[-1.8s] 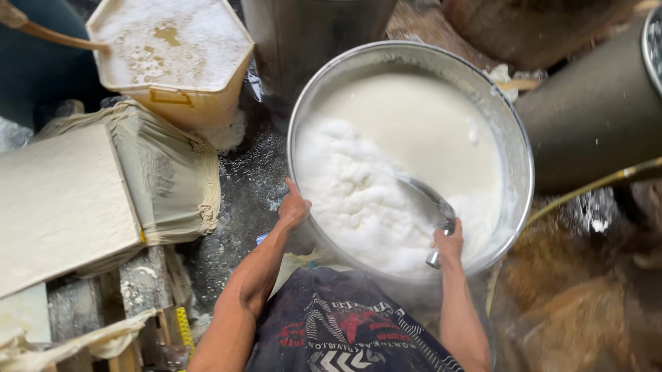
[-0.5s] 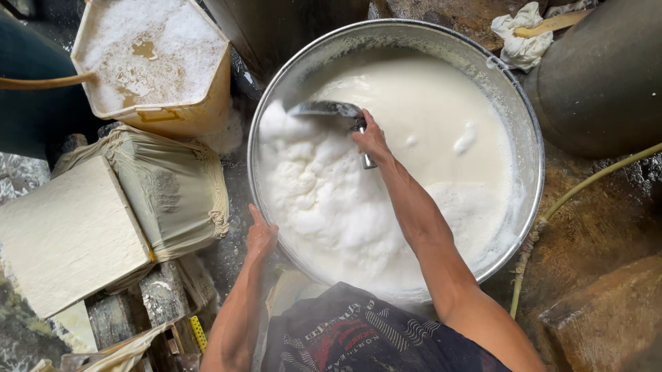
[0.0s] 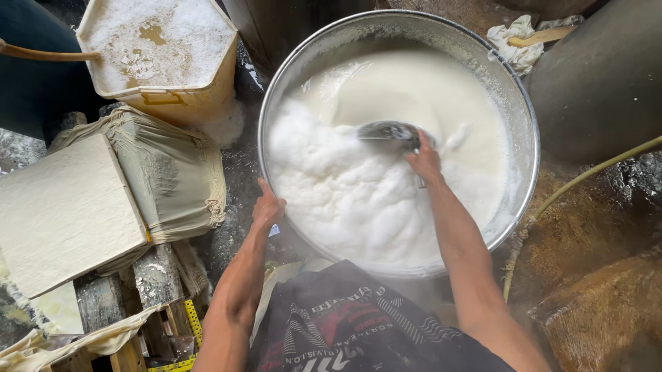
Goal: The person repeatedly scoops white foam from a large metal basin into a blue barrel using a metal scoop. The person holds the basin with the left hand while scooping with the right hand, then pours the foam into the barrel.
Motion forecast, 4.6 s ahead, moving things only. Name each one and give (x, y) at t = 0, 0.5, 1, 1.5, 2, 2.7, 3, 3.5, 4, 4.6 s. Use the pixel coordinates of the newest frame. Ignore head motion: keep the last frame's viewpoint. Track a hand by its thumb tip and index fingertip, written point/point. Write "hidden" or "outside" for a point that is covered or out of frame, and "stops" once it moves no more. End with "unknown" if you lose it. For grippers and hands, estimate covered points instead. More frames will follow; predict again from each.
large metal scoop with handle: (393, 133) (454, 186) (432, 160) (371, 78) (354, 118) (415, 187) (415, 226) (462, 326) outside outside
left hand: (283, 200)/(256, 176) (291, 197)/(261, 171) (288, 199)/(261, 174) (278, 203)/(252, 179) (279, 200)/(251, 175) (289, 190)/(259, 163) (289, 190)/(261, 163) (306, 239)/(300, 224) outside outside
right hand: (406, 152)/(418, 121) (457, 214)/(487, 196) (420, 196)/(431, 188) (379, 108)/(395, 91) (371, 133)/(375, 105) (418, 206)/(438, 177) (414, 247)/(441, 220) outside outside outside

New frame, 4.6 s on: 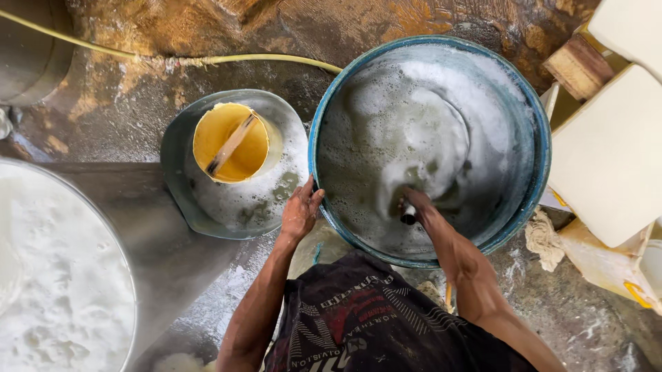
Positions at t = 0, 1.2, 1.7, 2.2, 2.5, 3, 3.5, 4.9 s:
large metal scoop with handle: (422, 145) (254, 130) (118, 214) (72, 125) (332, 54) (469, 117) (427, 121) (108, 216)
left hand: (322, 190)/(312, 171) (161, 287)/(134, 296) (166, 295)/(138, 301) (182, 264)/(153, 258) (266, 208)/(250, 181) (331, 194)/(318, 162) (323, 190)/(309, 160) (131, 291)/(137, 287)
right hand: (395, 182)/(393, 190) (313, 162)/(320, 169) (174, 214)/(183, 216) (163, 161)/(169, 152) (339, 127)/(343, 126) (459, 166)/(456, 176) (410, 168)/(415, 175) (170, 216)/(178, 219)

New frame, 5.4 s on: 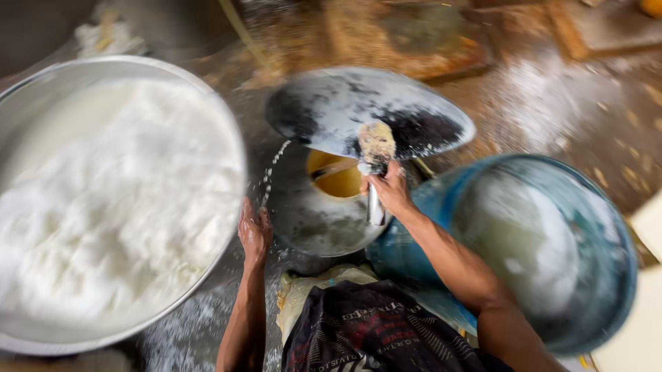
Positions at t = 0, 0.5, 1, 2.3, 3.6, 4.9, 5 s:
large metal scoop with handle: (370, 116) (567, 231) (512, 236) (230, 192) (38, 172) (175, 138) (182, 133)
left hand: (264, 206)/(246, 193) (437, 241)/(436, 216) (424, 234)/(419, 211) (156, 312)/(117, 318) (161, 318)/(133, 341) (149, 305)/(111, 333) (151, 304)/(115, 332)
right hand: (366, 173)/(370, 170) (548, 264)/(551, 272) (483, 258)/(479, 259) (267, 226)/(271, 231) (65, 169)/(62, 161) (207, 143)/(201, 128) (216, 144)/(214, 133)

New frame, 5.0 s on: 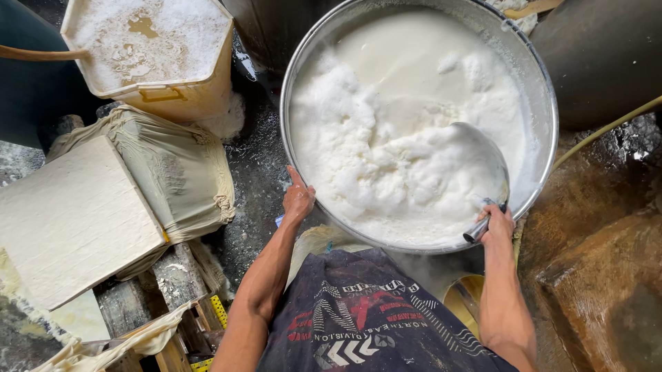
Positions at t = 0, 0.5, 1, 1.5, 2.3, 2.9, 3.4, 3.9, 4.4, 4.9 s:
large metal scoop with handle: (486, 163) (450, 109) (377, 48) (378, 98) (487, 162) (450, 107) (382, 51) (365, 91) (429, 130) (472, 174)
left hand: (313, 185)/(284, 163) (307, 189)/(280, 169) (301, 195)/(275, 177) (305, 190)/(278, 169) (314, 185)/(285, 160) (307, 190)/(280, 168) (303, 196)/(275, 175) (306, 194)/(278, 173) (314, 186)/(285, 164) (314, 189)/(284, 166)
right hand: (485, 201)/(494, 194) (438, 144)/(440, 143) (390, 78)/(394, 71) (397, 118)/(407, 85) (491, 197)/(506, 182) (440, 145)/(442, 150) (397, 83)/(400, 74) (381, 109)/(395, 78) (442, 150)/(465, 127) (474, 210)/(478, 205)

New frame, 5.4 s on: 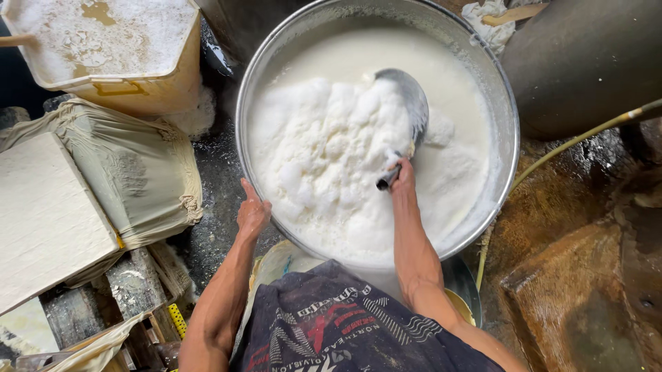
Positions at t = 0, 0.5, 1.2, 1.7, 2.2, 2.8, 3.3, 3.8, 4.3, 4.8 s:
large metal scoop with handle: (407, 109) (334, 55) (381, 129) (437, 182) (415, 144) (337, 62) (357, 120) (407, 167) (393, 222) (439, 288)
left hand: (268, 201)/(238, 177) (264, 205)/(233, 183) (270, 196)/(238, 172) (272, 196)/(238, 170) (268, 198)/(237, 175) (261, 202)/(229, 179) (265, 199)/(232, 175) (272, 194)/(238, 170) (275, 193)/(245, 168) (265, 207)/(267, 209)
right hand: (396, 148)/(391, 148) (350, 90)/(356, 79) (392, 150)/(415, 122) (440, 215)/(454, 202) (411, 177)/(408, 173) (360, 89)/(362, 76) (374, 133)/(379, 110) (409, 183)/(429, 156) (393, 238)/(417, 217) outside/(421, 359)

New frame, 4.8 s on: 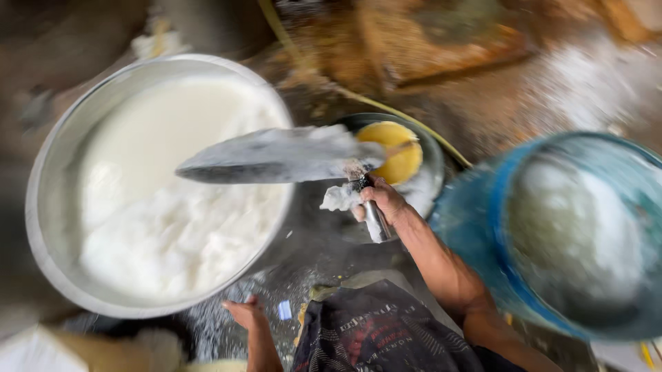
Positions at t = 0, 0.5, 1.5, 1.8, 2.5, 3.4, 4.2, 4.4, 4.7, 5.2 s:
large metal scoop with handle: (284, 156) (574, 181) (559, 213) (572, 195) (368, 153) (247, 141) (603, 200) (596, 236) (551, 228) (576, 195)
left hand: (217, 300)/(230, 299) (439, 207)/(425, 188) (447, 219)/(431, 197) (360, 208)/(340, 196) (237, 242)/(213, 242) (232, 248)/(210, 243) (473, 206)/(467, 182) (475, 217)/(469, 190) (474, 216)/(467, 189) (413, 203)/(396, 182)
right hand: (359, 195)/(352, 183) (552, 231)/(562, 228) (536, 253)/(548, 262) (570, 251)/(576, 257) (409, 191)/(412, 199) (285, 156)/(293, 162) (589, 237)/(586, 248) (586, 265)/(588, 279) (517, 248)/(515, 257) (561, 238)/(557, 246)

